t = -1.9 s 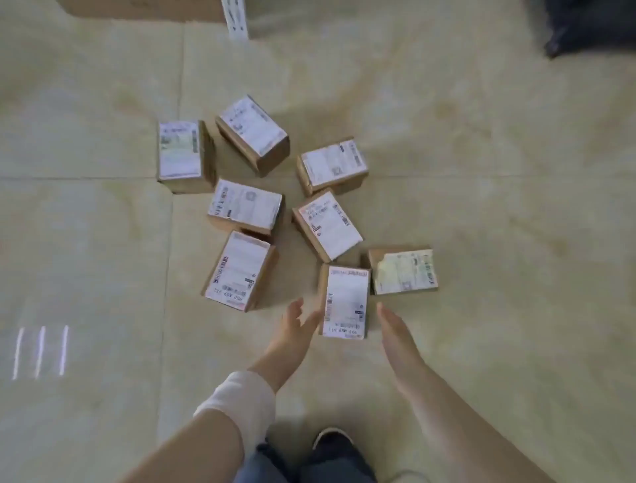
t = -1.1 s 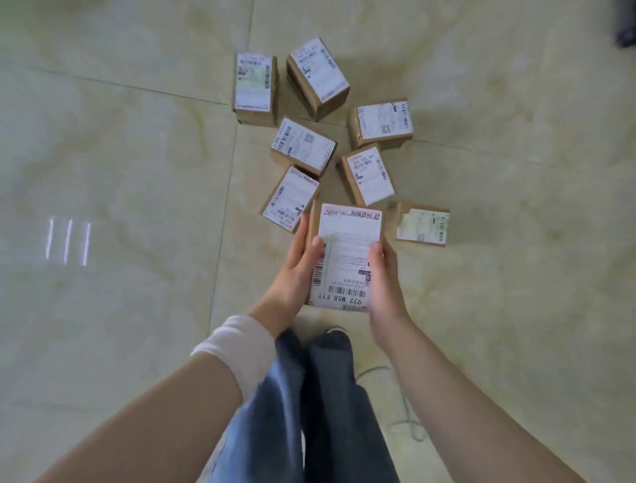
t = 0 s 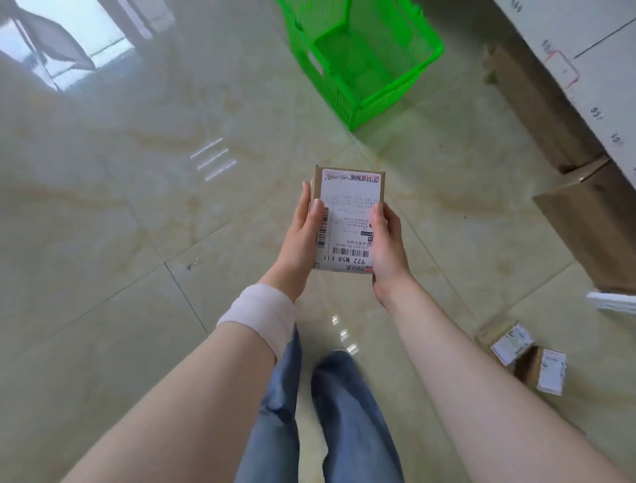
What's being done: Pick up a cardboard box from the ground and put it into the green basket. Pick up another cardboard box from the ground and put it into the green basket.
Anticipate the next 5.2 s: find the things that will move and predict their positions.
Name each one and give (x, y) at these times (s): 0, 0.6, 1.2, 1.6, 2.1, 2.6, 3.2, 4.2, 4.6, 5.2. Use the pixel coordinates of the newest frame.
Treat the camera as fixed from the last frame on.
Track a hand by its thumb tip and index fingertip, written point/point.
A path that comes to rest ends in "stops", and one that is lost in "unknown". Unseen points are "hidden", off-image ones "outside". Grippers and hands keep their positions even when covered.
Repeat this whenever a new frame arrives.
small cardboard box with white label: (349, 219) (314, 12) outside (377, 24) (365, 84) (371, 69) (387, 68) stops
left hand: (324, 198)/(308, 180) outside outside (380, 1)/(380, 4) (371, 68)/(375, 68) (367, 46)/(364, 68) (382, 47)/(380, 62) (468, 208)/(453, 216) (518, 395)/(499, 381) outside
right hand: (373, 204)/(370, 201) (334, 2)/(333, 12) outside (390, 25)/(388, 40) (370, 91)/(371, 99) (387, 66)/(379, 81) (398, 66)/(400, 87) (447, 235)/(436, 253) (490, 423)/(470, 421) outside

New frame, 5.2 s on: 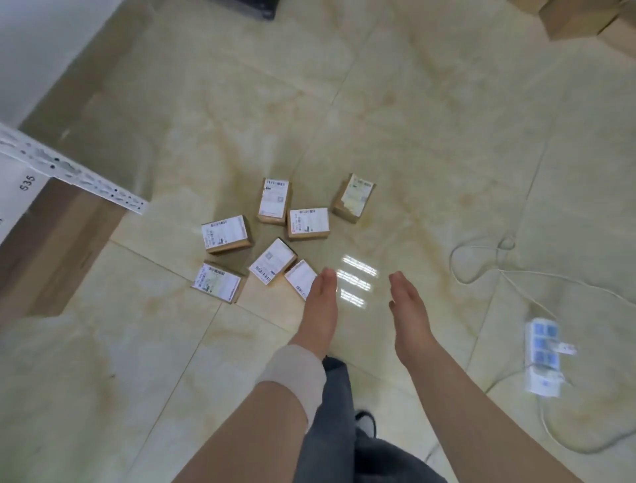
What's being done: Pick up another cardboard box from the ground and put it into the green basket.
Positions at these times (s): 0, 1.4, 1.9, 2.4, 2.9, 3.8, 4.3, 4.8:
small cardboard box with yellow-stained label: (355, 196) (357, 198) (373, 156) (291, 319) outside outside outside outside
left hand: (330, 267)/(329, 266) (349, 184)/(346, 186) (346, 151)/(342, 161) (251, 329)/(260, 328) outside outside outside outside
right hand: (394, 274)/(397, 271) (369, 192)/(367, 193) (377, 133)/(365, 152) (282, 274)/(278, 285) outside outside outside outside

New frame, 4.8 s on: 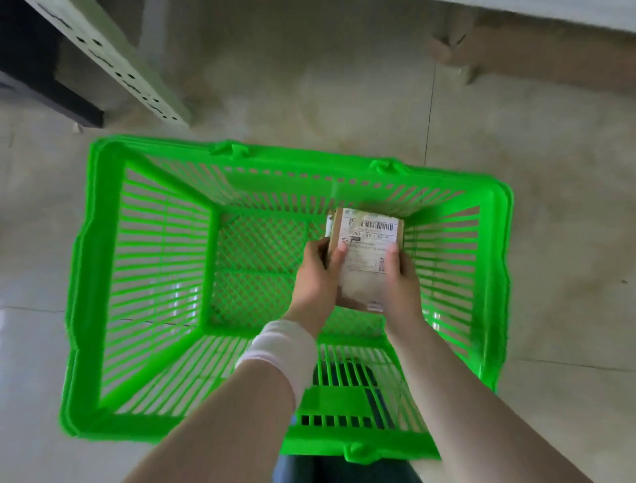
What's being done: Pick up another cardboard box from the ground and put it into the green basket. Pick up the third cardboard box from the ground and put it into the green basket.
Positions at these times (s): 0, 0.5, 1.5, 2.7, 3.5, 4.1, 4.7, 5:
small cardboard box with yellow-stained label: (366, 259) (364, 256) (379, 230) stops
left hand: (344, 240)/(333, 241) (347, 216)/(338, 205) (343, 256)/(326, 243) unknown
right hand: (391, 241)/(378, 242) (373, 284)/(378, 295) (407, 223)/(428, 216) unknown

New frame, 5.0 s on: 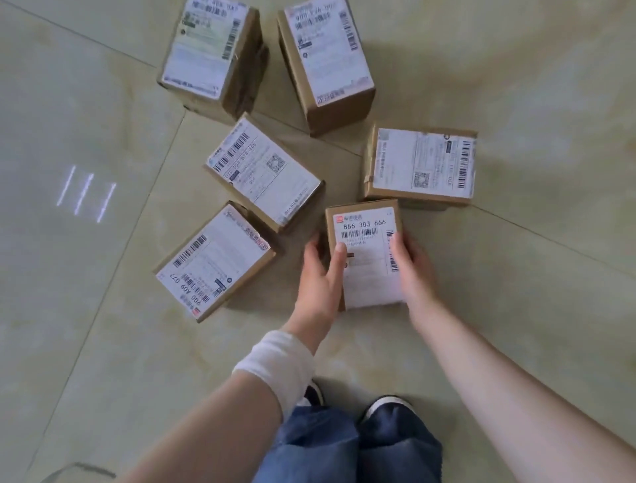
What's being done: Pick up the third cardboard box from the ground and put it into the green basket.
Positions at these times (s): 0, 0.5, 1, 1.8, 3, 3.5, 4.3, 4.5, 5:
small cardboard box with white label: (367, 255) (405, 367) hidden hidden hidden outside outside outside outside
left hand: (345, 239)/(322, 231) (287, 325)/(249, 242) unknown
right hand: (391, 233)/(379, 229) (501, 283)/(434, 267) unknown

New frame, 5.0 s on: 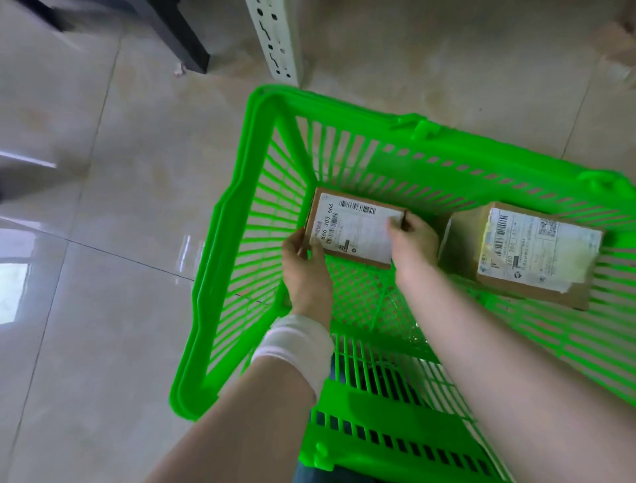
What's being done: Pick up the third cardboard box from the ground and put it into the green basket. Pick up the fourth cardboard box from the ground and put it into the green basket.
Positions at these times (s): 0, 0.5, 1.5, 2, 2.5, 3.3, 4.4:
small cardboard box with white label: (355, 228) (352, 224) (342, 216) stops
left hand: (316, 239)/(306, 230) (317, 237)/(288, 239) unknown
right hand: (388, 218)/(385, 215) (385, 215)/(411, 213) unknown

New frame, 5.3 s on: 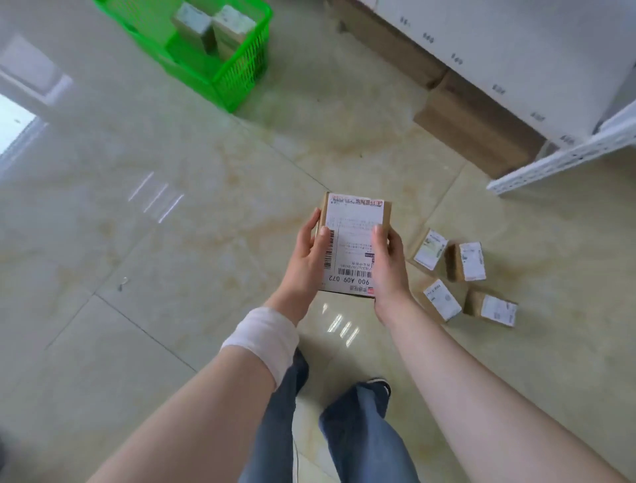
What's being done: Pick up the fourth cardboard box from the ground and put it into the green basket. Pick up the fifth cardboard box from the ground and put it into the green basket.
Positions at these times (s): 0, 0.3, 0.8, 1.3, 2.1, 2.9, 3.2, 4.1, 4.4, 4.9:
small cardboard box with white label: (354, 245) (206, 158) (75, 21) outside outside (186, 7) (181, 2) outside stops
left hand: (325, 228)/(322, 209) (163, 140)/(164, 132) outside outside outside outside outside outside outside (275, 127)/(289, 133)
right hand: (375, 226)/(372, 224) (212, 129)/(223, 136) outside/(93, 5) outside outside (194, 18)/(194, 41) (200, 4)/(194, 20) outside outside (276, 159)/(288, 175)

